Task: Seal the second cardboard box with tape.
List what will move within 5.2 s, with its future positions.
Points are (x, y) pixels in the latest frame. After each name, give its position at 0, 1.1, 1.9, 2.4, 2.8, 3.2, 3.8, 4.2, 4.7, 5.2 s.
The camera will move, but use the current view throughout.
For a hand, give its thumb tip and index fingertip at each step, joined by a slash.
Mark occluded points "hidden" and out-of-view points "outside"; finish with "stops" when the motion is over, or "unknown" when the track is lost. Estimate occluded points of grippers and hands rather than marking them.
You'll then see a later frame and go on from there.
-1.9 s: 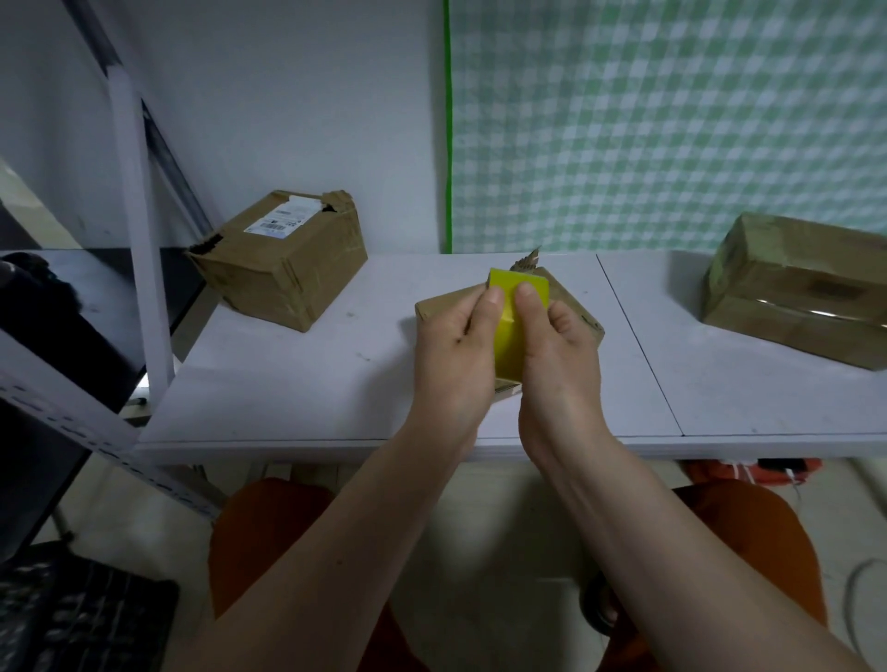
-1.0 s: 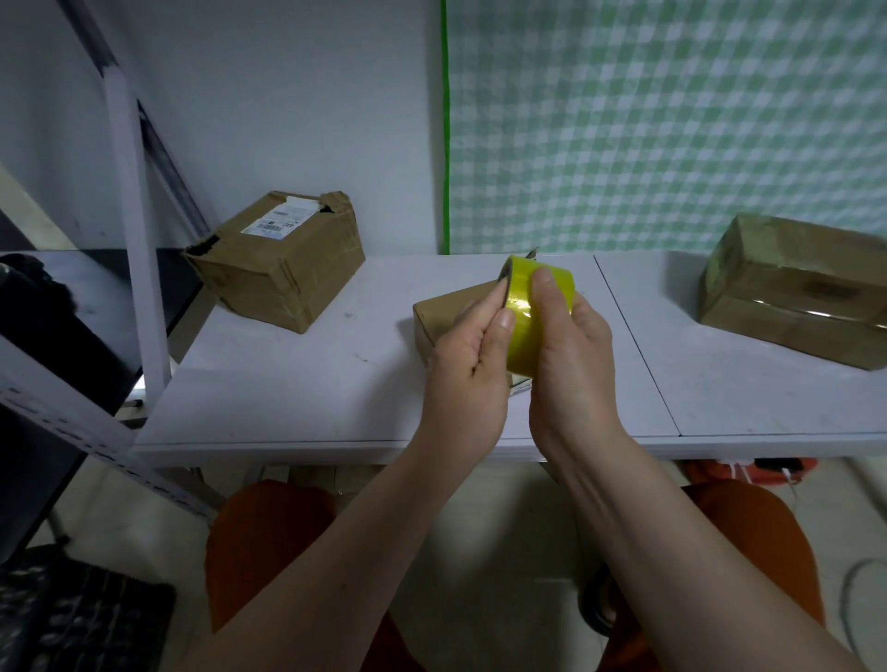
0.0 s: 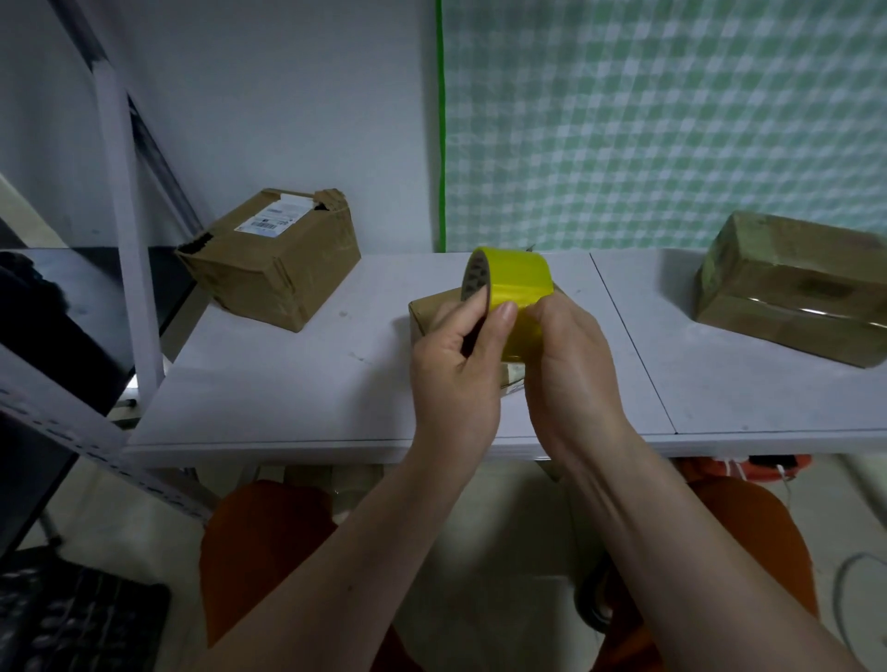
yellow tape roll: (507, 301) (504, 298) (503, 301) (502, 305) (499, 305) (470, 304) (474, 304) (472, 323) (458, 322) (481, 371)
left hand: (504, 305)/(512, 277) (523, 324)/(525, 285) (520, 325)/(518, 288) (523, 328)/(519, 292) (515, 326)/(513, 292) (499, 326)/(492, 290) (504, 338)/(509, 299) (505, 354)/(506, 304) (476, 345)/(485, 302) (503, 337)/(474, 270)
right hand: (521, 311)/(503, 315) (530, 306)/(494, 309) (536, 301)/(504, 309) (533, 309)/(498, 306) (514, 328)/(493, 311) (515, 314)/(506, 302) (533, 328)/(518, 314) (501, 317)/(501, 290) (494, 316)/(485, 321) (490, 299)/(485, 298)

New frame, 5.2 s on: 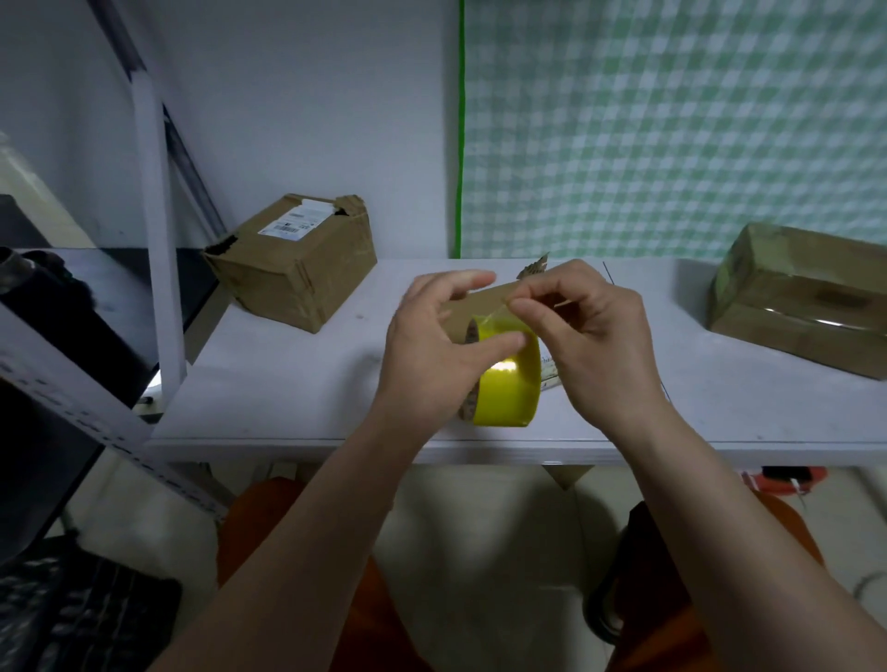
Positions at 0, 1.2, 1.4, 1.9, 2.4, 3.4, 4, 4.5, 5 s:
yellow tape roll: (502, 371) (515, 417) (517, 439) (515, 435) (513, 427) (515, 418) (521, 414) (523, 375) (528, 288)
flat cardboard box with white label: (502, 313) (502, 313) (502, 313) (502, 313) (502, 313) (511, 312) (527, 307) (505, 295) (471, 295)
left hand: (523, 338)/(495, 274) (488, 322)/(482, 332) (472, 334)/(465, 339) (490, 341)/(475, 345) (479, 344)/(466, 334) (489, 361)/(473, 339) (500, 375)/(478, 304) (501, 355)/(442, 292) (482, 320)/(461, 273)
right hand: (512, 301)/(507, 300) (493, 402)/(498, 432) (489, 414)/(505, 443) (496, 401)/(491, 425) (490, 390)/(491, 413) (493, 387)/(495, 407) (498, 391)/(507, 413) (521, 398)/(538, 354) (535, 303)/(527, 313)

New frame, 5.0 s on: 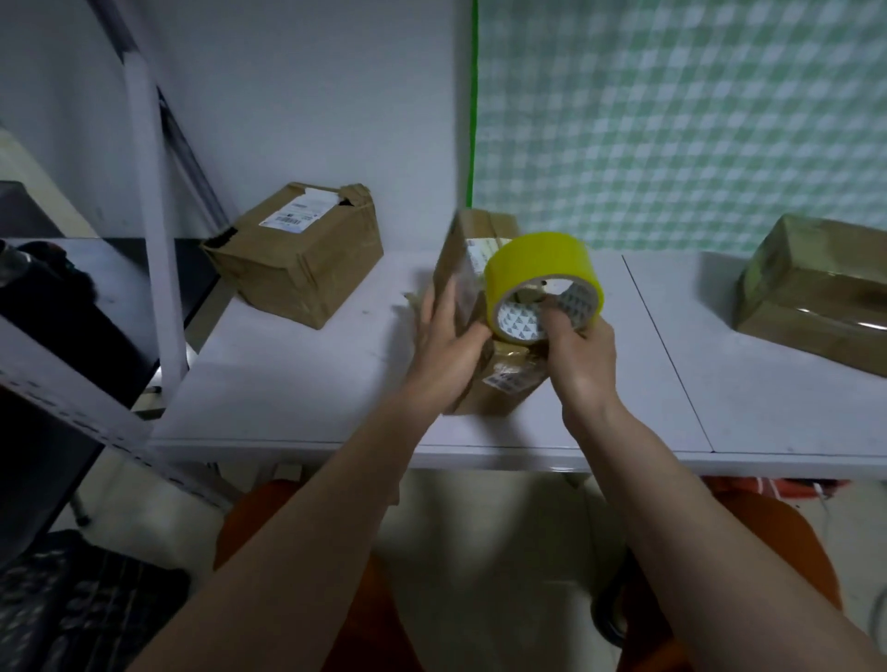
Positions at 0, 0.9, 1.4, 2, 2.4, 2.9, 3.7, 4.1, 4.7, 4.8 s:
yellow tape roll: (543, 288) (527, 286) (558, 306) (532, 322) (543, 304) (555, 337) (561, 353) (538, 346) (558, 349) (559, 346)
flat cardboard box with white label: (482, 310) (456, 320) (455, 317) (442, 310) (479, 326) (481, 330) (477, 330) (455, 335) (459, 340) (459, 343)
left hand: (493, 323)/(471, 271) (518, 365)/(449, 251) (514, 361)/(437, 251) (510, 365)/(469, 280) (521, 360)/(481, 281) (486, 357)/(453, 289) (431, 320)/(434, 287) (490, 361)/(450, 301) (489, 399)/(454, 298) (487, 400)/(452, 301)
right hand: (551, 305)/(542, 316) (520, 306)/(517, 304) (554, 318)/(551, 325) (506, 351)/(498, 359) (527, 324)/(525, 331) (560, 353)/(559, 351) (564, 364)/(569, 360) (543, 347)/(546, 354) (572, 355)/(567, 340) (575, 354)/(565, 332)

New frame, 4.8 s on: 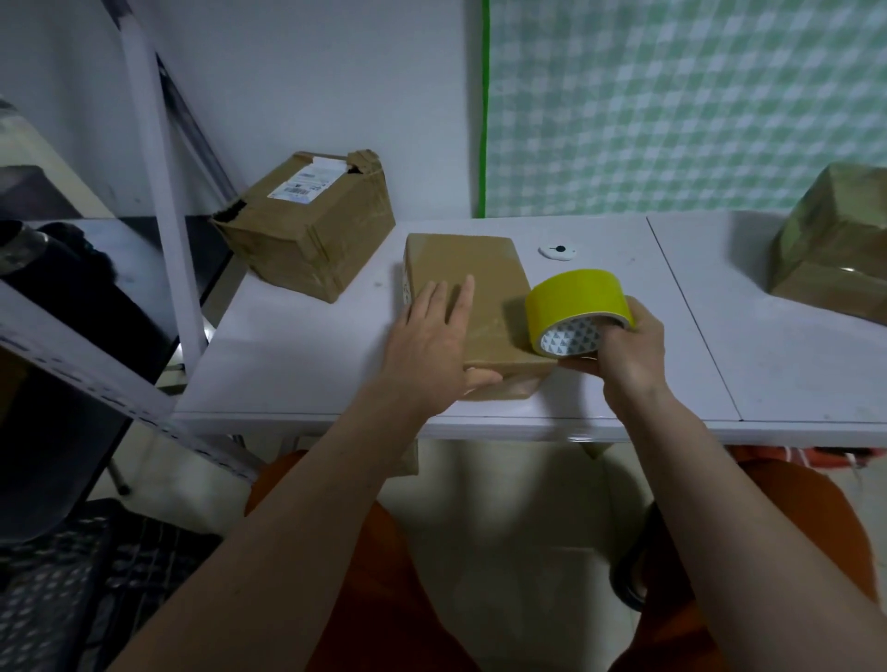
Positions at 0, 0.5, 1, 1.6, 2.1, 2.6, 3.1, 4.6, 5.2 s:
yellow tape roll: (578, 313) (594, 306) (604, 331) (580, 218) (611, 255) (654, 256) (618, 298) (586, 306) (629, 307)
flat cardboard box with white label: (474, 312) (482, 308) (486, 309) (496, 247) (513, 297) (517, 294) (513, 293) (522, 319) (528, 316)
left hand: (503, 370)/(465, 268) (515, 382)/(461, 274) (509, 370)/(460, 286) (542, 328)/(482, 235) (555, 338)/(501, 251) (570, 329)/(492, 240) (565, 332)/(490, 242) (553, 370)/(483, 289) (562, 377)/(480, 279)
right hand: (595, 321)/(585, 298) (586, 313)/(587, 319) (598, 333)/(595, 343) (584, 249)/(575, 236) (629, 268)/(623, 251) (658, 264)/(653, 251) (605, 308)/(611, 309) (608, 317)/(604, 315) (673, 305)/(664, 283)

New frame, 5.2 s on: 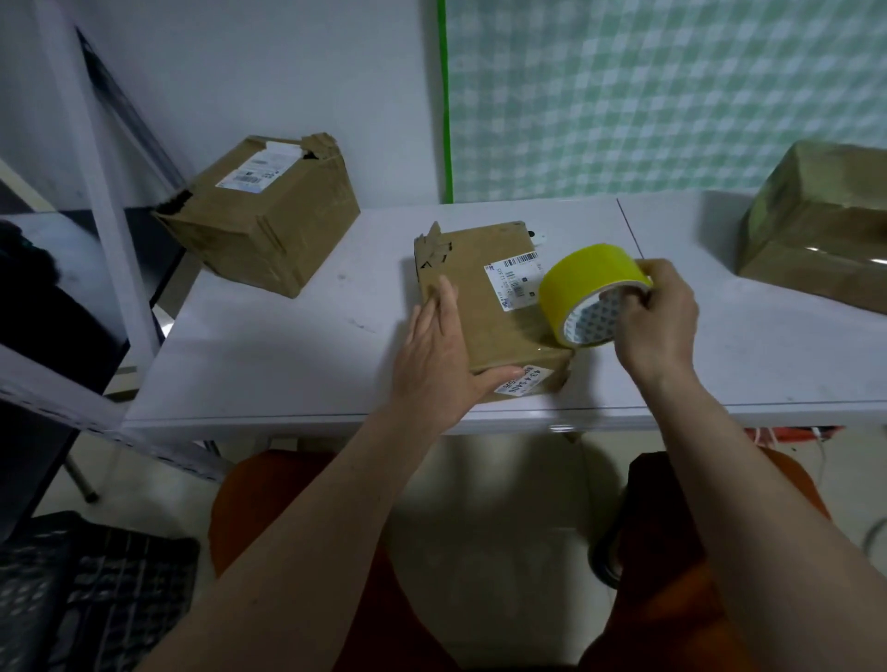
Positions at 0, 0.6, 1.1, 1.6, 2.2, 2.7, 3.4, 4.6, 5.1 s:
yellow tape roll: (595, 295) (623, 320) (609, 338) (542, 342) (479, 358) (478, 363) (512, 370) (401, 361) (447, 301)
flat cardboard box with white label: (491, 308) (495, 307) (495, 305) (479, 266) (471, 256) (471, 255) (564, 286) (399, 272) (463, 223)
small white box cutter: (532, 237) (532, 237) (532, 237) (532, 237) (532, 237) (532, 237) (532, 237) (532, 237) (563, 249)
left hand: (527, 369)/(440, 270) (523, 371)/(445, 275) (518, 366)/(480, 290) (505, 302)/(491, 272) (454, 309)/(463, 276) (443, 295)/(440, 253) (500, 329)/(467, 288) (360, 320)/(331, 315) (413, 264)/(392, 259)
right hand: (638, 292)/(629, 269) (667, 317)/(658, 283) (648, 338)/(640, 299) (539, 355)/(563, 330) (475, 352)/(504, 368) (463, 332)/(485, 357) (511, 330)/(540, 354) (443, 348)/(432, 305) (565, 253)/(559, 243)

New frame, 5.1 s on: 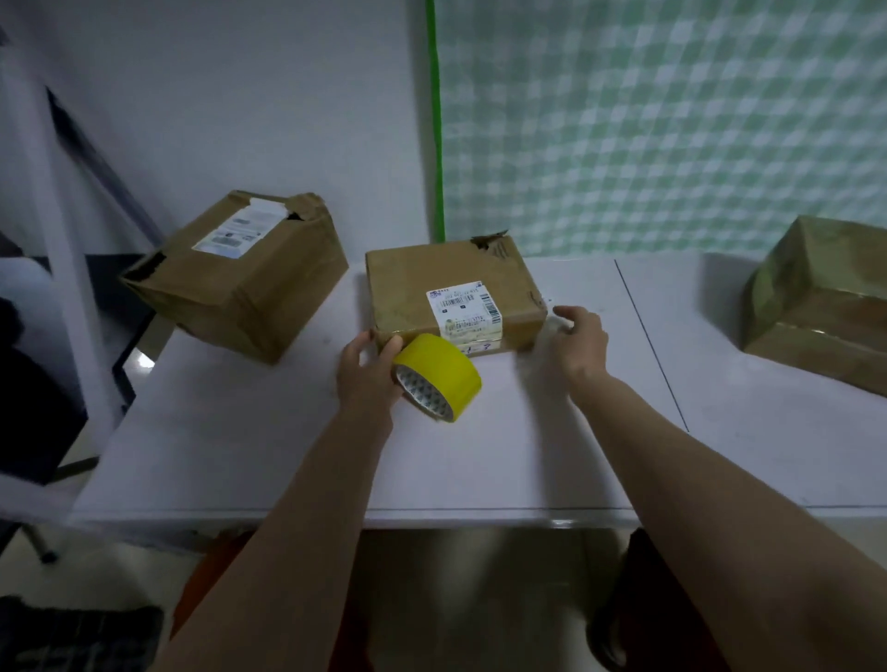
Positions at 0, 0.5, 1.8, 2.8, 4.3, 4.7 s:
yellow tape roll: (437, 377) (428, 381) (448, 478) (455, 486) (318, 429) (316, 430)
flat cardboard box with white label: (455, 296) (472, 286) (504, 423) stops
small white box cutter: (561, 324) hidden (476, 418) (454, 417) (435, 450) (435, 450)
left hand: (400, 338)/(379, 330) (405, 334)/(388, 326) (472, 454)/(457, 421) (480, 475)/(473, 425) (365, 461)/(380, 418) (376, 449)/(379, 407)
right hand: (563, 326)/(557, 312) (562, 320)/(551, 316) (467, 409)/(474, 409) (452, 399)/(465, 392) (428, 436)/(441, 437) (427, 438)/(439, 439)

